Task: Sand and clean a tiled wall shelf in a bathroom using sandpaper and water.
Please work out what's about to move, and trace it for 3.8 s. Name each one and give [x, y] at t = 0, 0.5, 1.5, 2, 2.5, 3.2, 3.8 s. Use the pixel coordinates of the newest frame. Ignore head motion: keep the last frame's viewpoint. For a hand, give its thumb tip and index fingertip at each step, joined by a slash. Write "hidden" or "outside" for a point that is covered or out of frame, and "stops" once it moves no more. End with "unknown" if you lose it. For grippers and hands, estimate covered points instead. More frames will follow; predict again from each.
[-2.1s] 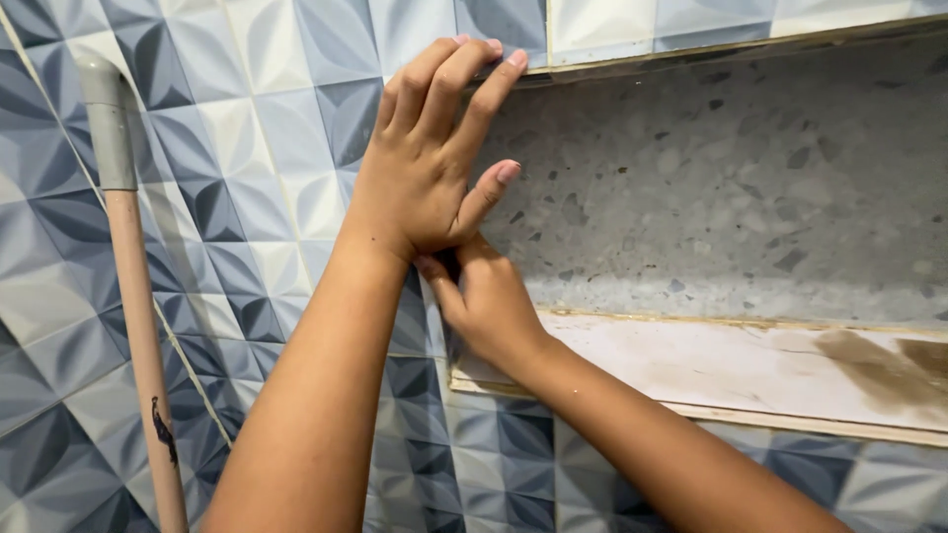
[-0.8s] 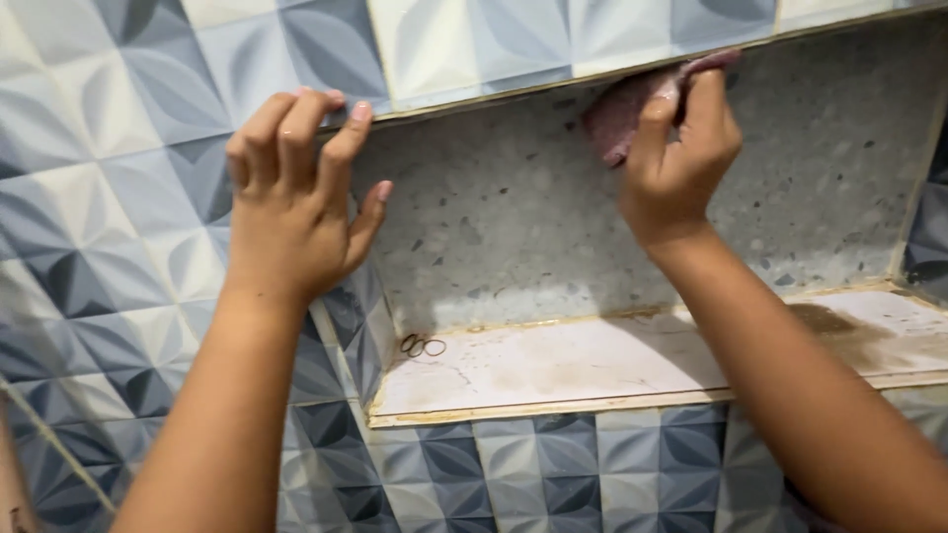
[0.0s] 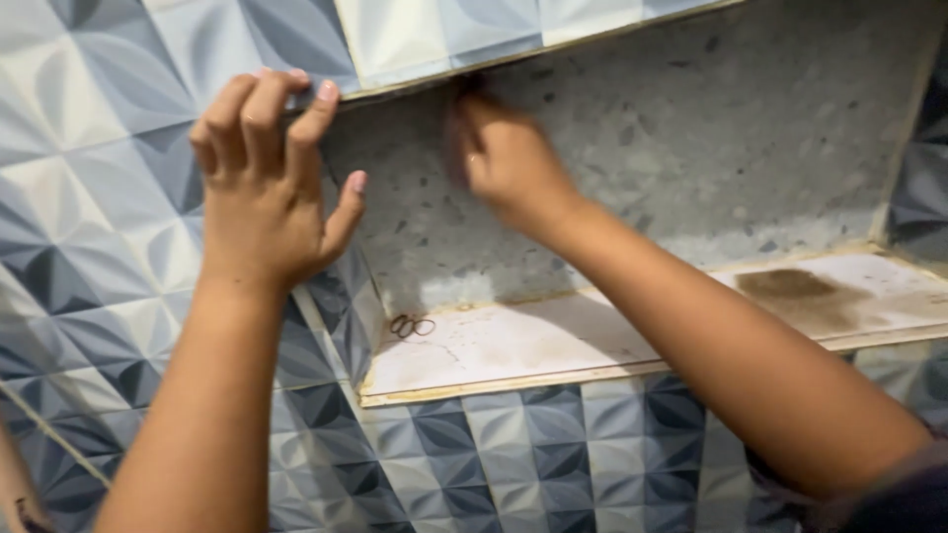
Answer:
maroon sandpaper sheet: [461, 126] [502, 126] hidden hidden [621, 412] [450, 113] [487, 93]
left hand: [360, 175]/[328, 94] [360, 189]/[330, 116] [357, 191]/[323, 110] [366, 192]/[325, 105] [395, 206]/[328, 170] [379, 203]/[319, 86] [385, 210]/[331, 81]
right hand: [463, 147]/[461, 138] [540, 138]/[541, 131] unknown

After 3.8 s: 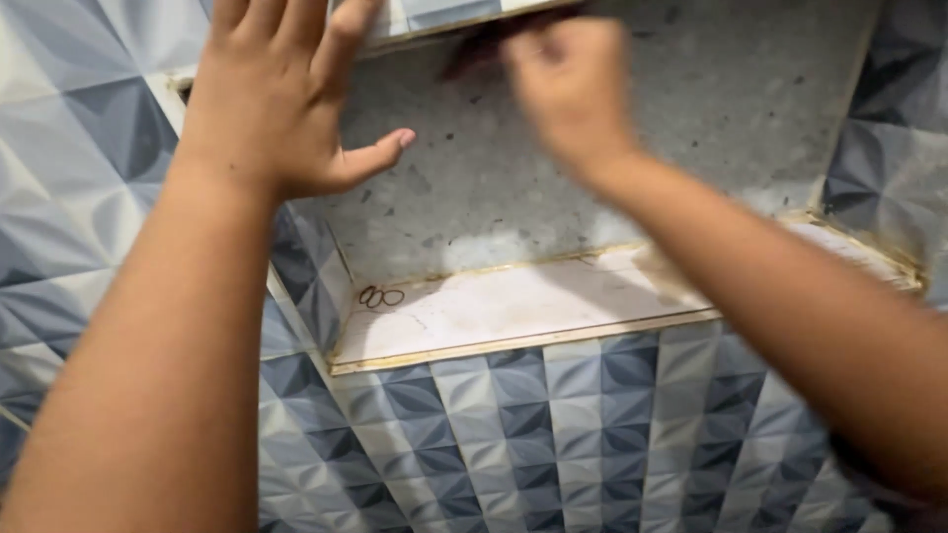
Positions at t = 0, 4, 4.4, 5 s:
maroon sandpaper sheet: [496, 41] outside [866, 248] outside
right hand: [529, 37]/[546, 67] outside [864, 271]/[870, 253] outside

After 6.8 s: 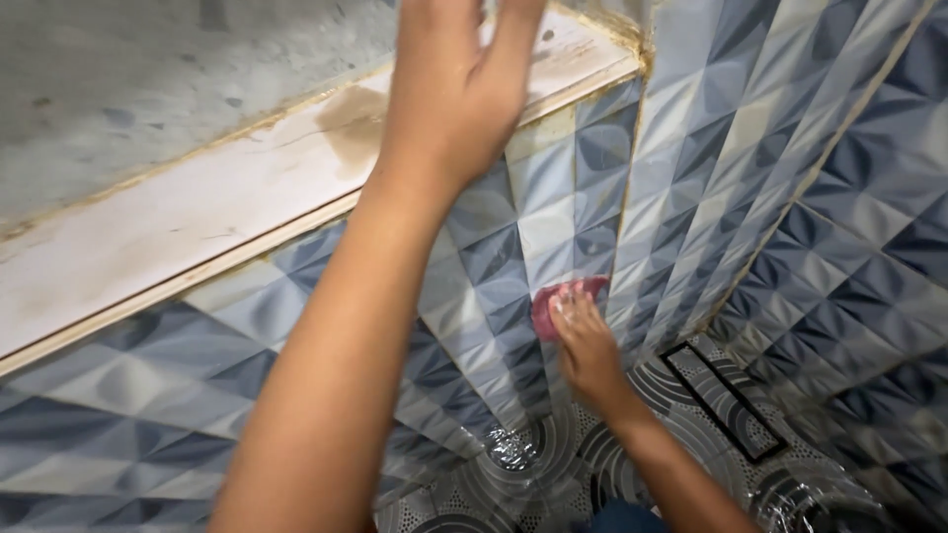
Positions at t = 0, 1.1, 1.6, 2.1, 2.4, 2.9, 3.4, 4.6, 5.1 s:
maroon sandpaper sheet: [563, 306] [594, 247] [451, 275] [335, 356] [426, 296] [465, 488] outside outside outside
right hand: [566, 332]/[557, 294] [569, 273]/[580, 232] [450, 291]/[434, 266] [357, 367]/[312, 361] [431, 332]/[402, 314] [479, 489]/[473, 474] outside outside outside

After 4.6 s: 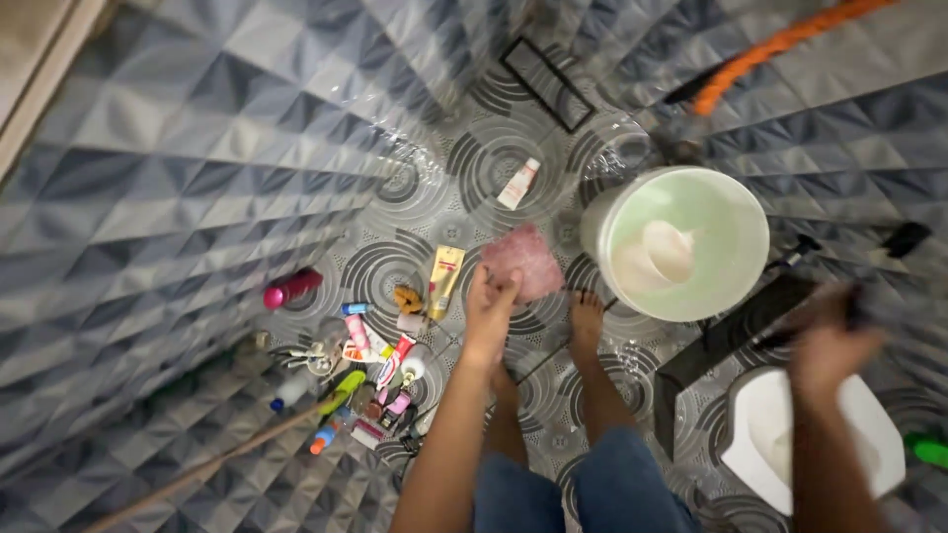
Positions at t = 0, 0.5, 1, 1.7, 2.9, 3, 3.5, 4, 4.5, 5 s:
maroon sandpaper sheet: [521, 264] [473, 273] [454, 269] [401, 264] [401, 240] [402, 238] [424, 240] [421, 223] [475, 274] [564, 388]
black handheld bidet sprayer: [847, 308] [554, 348] [553, 341] [508, 231] [533, 245] [560, 228] [531, 227] [552, 241] [639, 287] outside
left hand: [513, 272]/[504, 256] [474, 289]/[468, 269] [454, 286]/[446, 269] [392, 275]/[392, 257] [387, 250]/[396, 234] [387, 245]/[398, 231] [402, 247]/[413, 230] [396, 232]/[413, 211] [448, 292]/[457, 260] [530, 404]/[544, 353]
right hand: [828, 294]/[809, 316] [540, 354]/[559, 375] [548, 348]/[570, 365] [501, 236]/[515, 240] [516, 241]/[524, 254] [533, 228]/[552, 254] [509, 231]/[527, 252] [520, 253]/[534, 273] [586, 308]/[613, 319] outside

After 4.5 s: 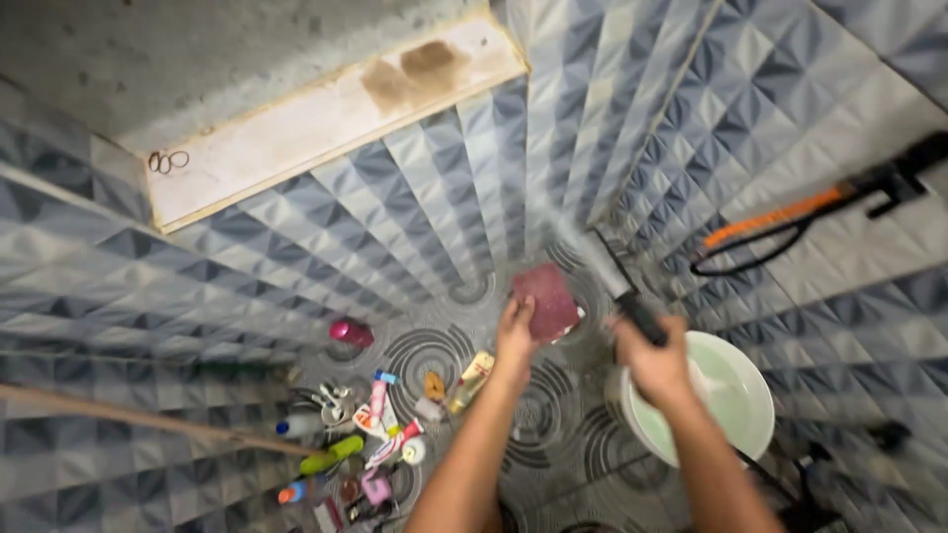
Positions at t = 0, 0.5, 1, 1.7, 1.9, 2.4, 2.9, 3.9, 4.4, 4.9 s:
maroon sandpaper sheet: [545, 302] [583, 335] [601, 345] [618, 346] [617, 343] [642, 394] [696, 422] [622, 486] [572, 437] [489, 405]
black handheld bidet sprayer: [641, 318] [817, 283] [873, 314] [736, 361] [721, 392] outside outside outside outside hidden
left hand: [527, 302]/[536, 294] [564, 329]/[578, 316] [579, 339]/[592, 327] [598, 338]/[608, 327] [595, 340]/[604, 330] [631, 384]/[632, 376] [684, 418]/[687, 411] [623, 482]/[611, 466] [568, 437]/[567, 423] [470, 397]/[481, 387]
right hand: [608, 328]/[623, 343] [745, 311]/[776, 333] [801, 334]/[845, 376] [709, 380]/[725, 406] [701, 408]/[715, 432] outside [944, 512]/outside outside [910, 469]/outside [505, 396]/[496, 385]

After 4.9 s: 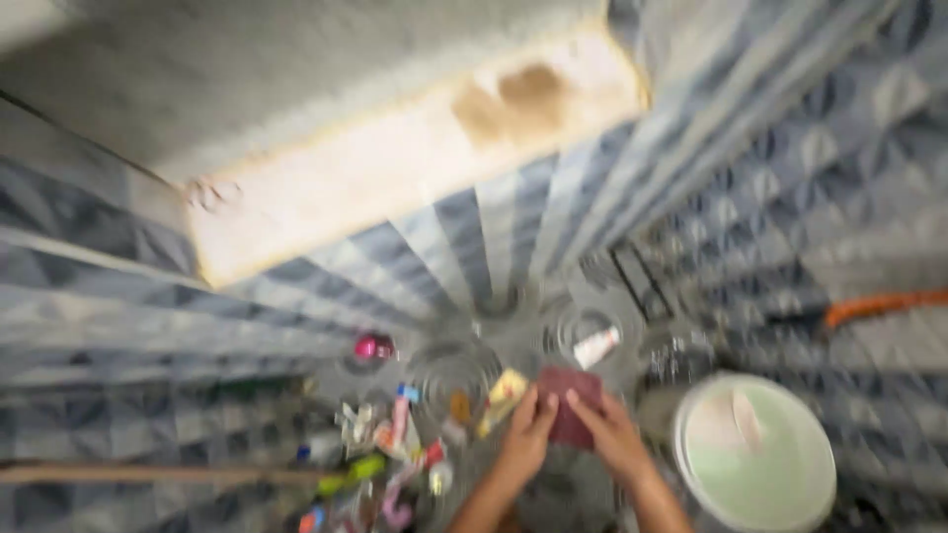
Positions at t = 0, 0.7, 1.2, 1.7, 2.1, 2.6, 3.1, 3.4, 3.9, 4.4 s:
maroon sandpaper sheet: [569, 406] [522, 6] [475, 6] [376, 61] [384, 77] [272, 104] [273, 109] [269, 110] [218, 118] [203, 121]
bunch of dark hair ties: [213, 194] [213, 194] [213, 194] [213, 194] [41, 119] [39, 150] outside [77, 170] [27, 206] hidden
left hand: [554, 400]/[559, 387] [405, 141]/[391, 67] [293, 188]/[263, 118] [232, 163]/[201, 122] [185, 174]/[140, 150] [169, 179]/[164, 165] [145, 174]/[116, 153] [185, 195]/[179, 176] [186, 207]/[149, 179] [276, 376]/[276, 366]
right hand: [585, 397]/[568, 382] [496, 46]/[489, 5] [456, 36]/[453, 11] [363, 80]/[356, 58] [379, 108]/[372, 72] [279, 137]/[248, 110] [279, 146]/[250, 119] [275, 144]/[250, 121] [254, 151]/[218, 138] [246, 154]/[208, 142]

